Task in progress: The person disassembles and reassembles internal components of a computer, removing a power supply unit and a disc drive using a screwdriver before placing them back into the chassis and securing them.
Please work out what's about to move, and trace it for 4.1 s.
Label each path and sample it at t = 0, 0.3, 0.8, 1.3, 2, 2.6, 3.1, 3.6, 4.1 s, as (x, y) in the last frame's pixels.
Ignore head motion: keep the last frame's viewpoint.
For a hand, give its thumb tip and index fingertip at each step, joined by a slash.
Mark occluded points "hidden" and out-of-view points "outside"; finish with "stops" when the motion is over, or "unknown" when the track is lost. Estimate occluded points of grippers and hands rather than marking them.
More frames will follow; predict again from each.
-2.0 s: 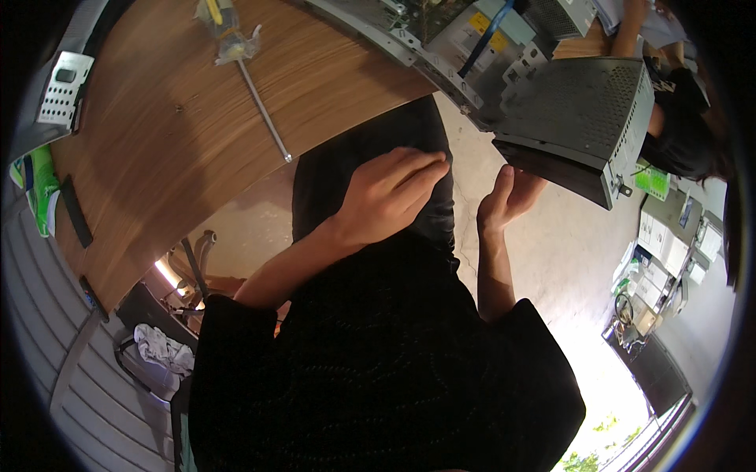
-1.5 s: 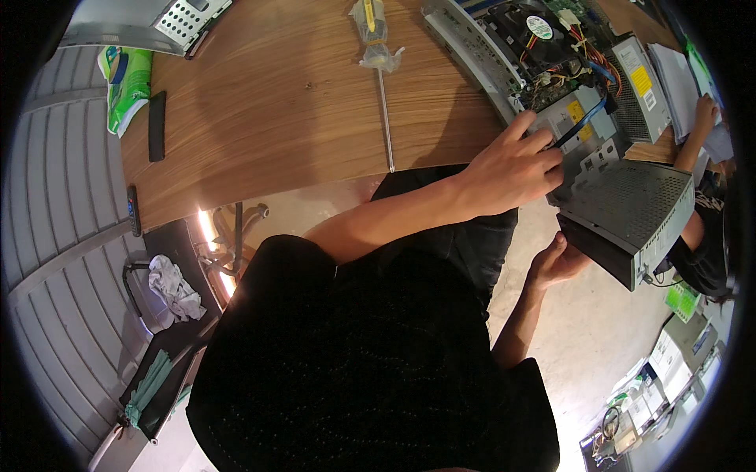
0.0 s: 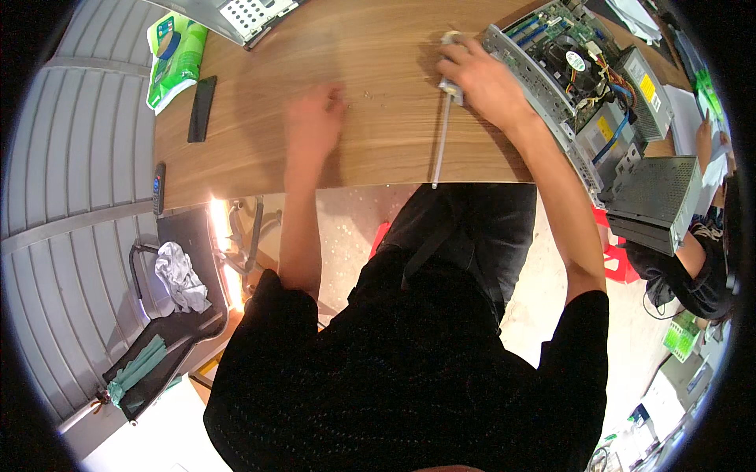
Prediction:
yellow and grey screwdriver: (448, 100) (526, 156) (498, 208) (471, 196) (458, 188) (460, 189) (533, 255) (542, 251) (542, 247)
small metal screw: hidden hidden hidden (360, 93) (408, 108) (410, 108) (595, 196) (600, 197) (602, 195)
left hand: (347, 103)/(345, 92) (342, 111)/(341, 99) (350, 96)/(351, 90) (352, 96)/(350, 88) (395, 97)/(407, 98) (415, 103)/(423, 107) (590, 198)/(591, 204) stops
right hand: (463, 78)/(442, 64) (496, 153)/(500, 124) (461, 246)/(472, 228) (453, 242)/(464, 227) (475, 232)/(483, 202) (481, 232)/(495, 205) (509, 274)/(502, 265) (521, 266)/(512, 258) (523, 262)/(515, 252)

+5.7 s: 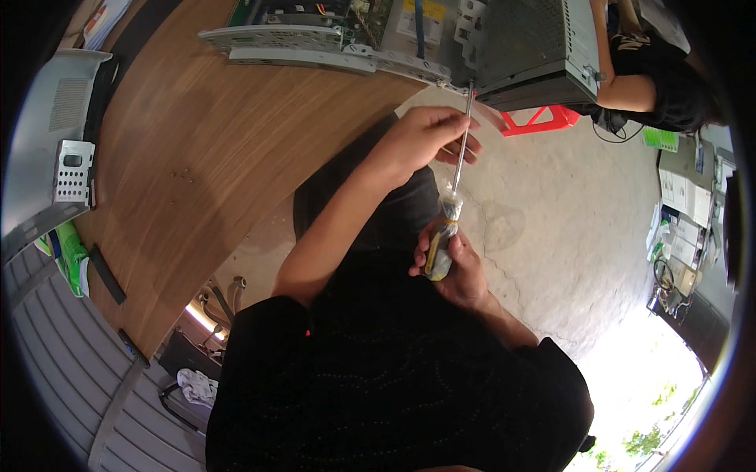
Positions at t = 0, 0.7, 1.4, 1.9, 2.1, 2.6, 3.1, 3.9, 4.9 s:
right hand: (461, 238)/(428, 223) (478, 229)/(429, 200) (449, 235)/(429, 192) (462, 220)/(442, 178) (470, 212)/(435, 175) (475, 210)/(436, 183) (452, 222)/(435, 202) (478, 208)/(430, 209) (454, 217)/(428, 207)

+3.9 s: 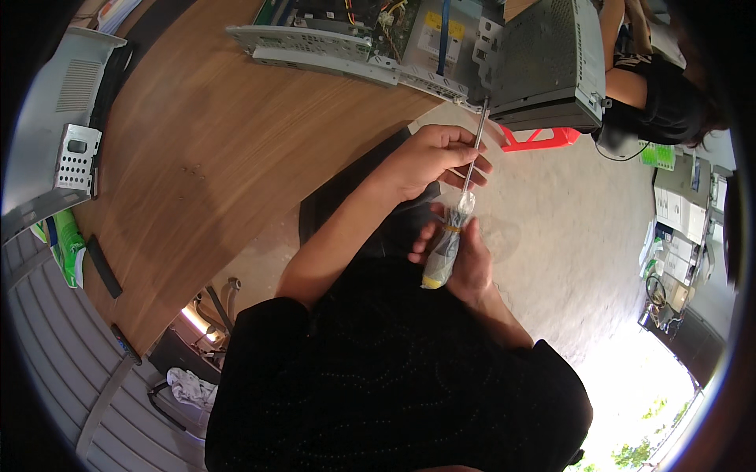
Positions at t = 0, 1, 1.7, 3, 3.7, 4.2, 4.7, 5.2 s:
yellow and grey screwdriver: (464, 196) (463, 197) (469, 196) (413, 191) (405, 179) (404, 183) (411, 184) (422, 186)
grey metal disc drive: (549, 67) (549, 67) (549, 67) (571, 37) (472, 30) (434, 30) (407, 28) (451, 27)
left hand: (478, 151)/(485, 154) (478, 147)/(484, 154) (474, 152)/(485, 163) (573, 107)/(589, 49) (432, 43)/outside (389, 43)/(361, 22) (358, 22)/(328, 35) (416, 13)/(381, 26)
right hand: (485, 220)/(438, 219) (462, 228)/(435, 217) (481, 220)/(446, 218) (392, 208)/(402, 216) (388, 206)/(398, 216) (388, 205)/(396, 214) (394, 205)/(402, 219) (400, 210)/(406, 221)

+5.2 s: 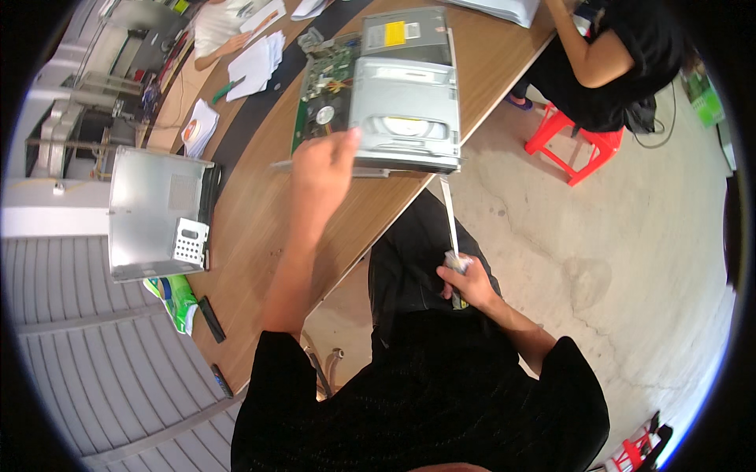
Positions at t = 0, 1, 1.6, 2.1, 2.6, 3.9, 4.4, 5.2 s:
yellow and grey screwdriver: (455, 245) (523, 158) (529, 154) (530, 153) (519, 154) (425, 163) (458, 235) (405, 222)
grey metal disc drive: (405, 114) (490, 95) (491, 92) (489, 92) (484, 93) (400, 116) stops
blue SATA cable: hidden (401, 108) (328, 67) hidden hidden (292, 85) stops
multicoloured power cable bundle: (322, 89) (322, 89) (322, 89) (361, 74) (372, 69) (364, 67) stops
left hand: (357, 129)/(352, 141) (385, 94)/(389, 75) (343, 73)/(323, 88) (393, 115)/(397, 94) (368, 98)/(365, 82) (326, 119)/(336, 99) (337, 170)/(338, 136) (341, 169)/(345, 151)
right hand: (438, 269)/(446, 278) (476, 161)/(500, 145) (479, 170)/(503, 142) (482, 166)/(506, 138) (474, 170)/(500, 137) (434, 174)/(427, 144) (428, 252)/(434, 242) (407, 246)/(411, 233)

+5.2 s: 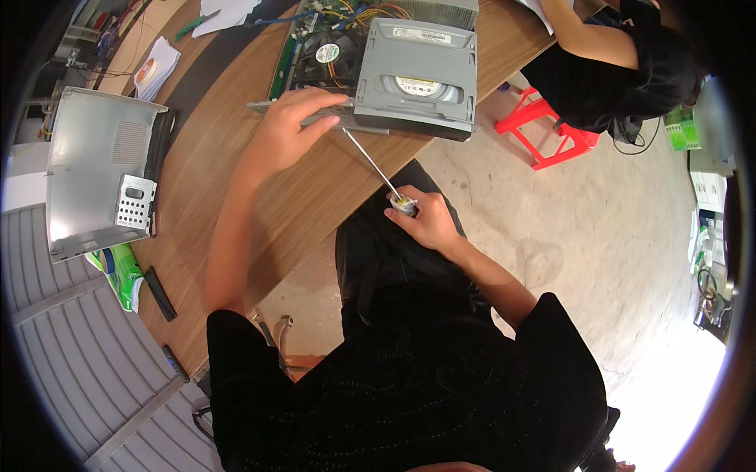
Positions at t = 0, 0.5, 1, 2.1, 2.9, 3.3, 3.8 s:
yellow and grey screwdriver: (390, 186) (401, 184) (406, 181) (401, 204) (401, 184) (408, 173) (416, 169)
blue SATA cable: (289, 18) (289, 18) (289, 18) (350, 27) (336, 21) stops
left hand: (335, 119)/(343, 98) (331, 181)/(338, 165) (364, 182)/(371, 171) (368, 11)/outside (260, 97)/(269, 79) (274, 207)/(271, 198) (290, 199)/(289, 187)
right hand: (390, 212)/(395, 198) (391, 209)/(395, 198) (396, 205)/(398, 195) (399, 222)/(407, 207) (395, 208)/(398, 195) (398, 199)/(401, 193) (404, 194)/(407, 190)

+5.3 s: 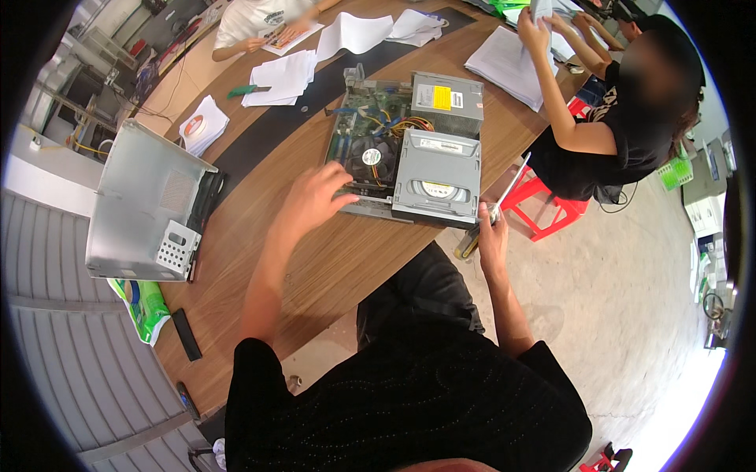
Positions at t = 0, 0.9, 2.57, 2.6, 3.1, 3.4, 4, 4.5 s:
yellow and grey screwdriver: (496, 208) (565, 155) (334, 121) (331, 118) (409, 51) (530, 56) (505, 106) (524, 85)
grey metal disc drive: (438, 176) (479, 146) (281, 169) (279, 171) (341, 146) (409, 123) (404, 121) (442, 93)
open computer chassis: (405, 147) (435, 134) (318, 153) (316, 154) (350, 111) (378, 113) (378, 104) (378, 111)
multicoloured power cable bundle: (409, 123) (423, 102) hidden hidden (317, 155) (343, 152) (342, 151) (381, 190)
left hand: (354, 198)/(350, 180) (415, 220)/(391, 218) (355, 227)/(296, 179) (357, 226)/(293, 179) (410, 235)/(342, 190) (372, 224)/(357, 180) (259, 99)/(278, 88) (301, 193)/(287, 188)
right hand: (485, 203)/(482, 204) (544, 152)/(540, 130) (305, 129)/(297, 114) (304, 129)/(295, 115) (401, 69)/(378, 43) (515, 51)/(491, 32) (438, 157)/(505, 81) (506, 77)/(502, 80)

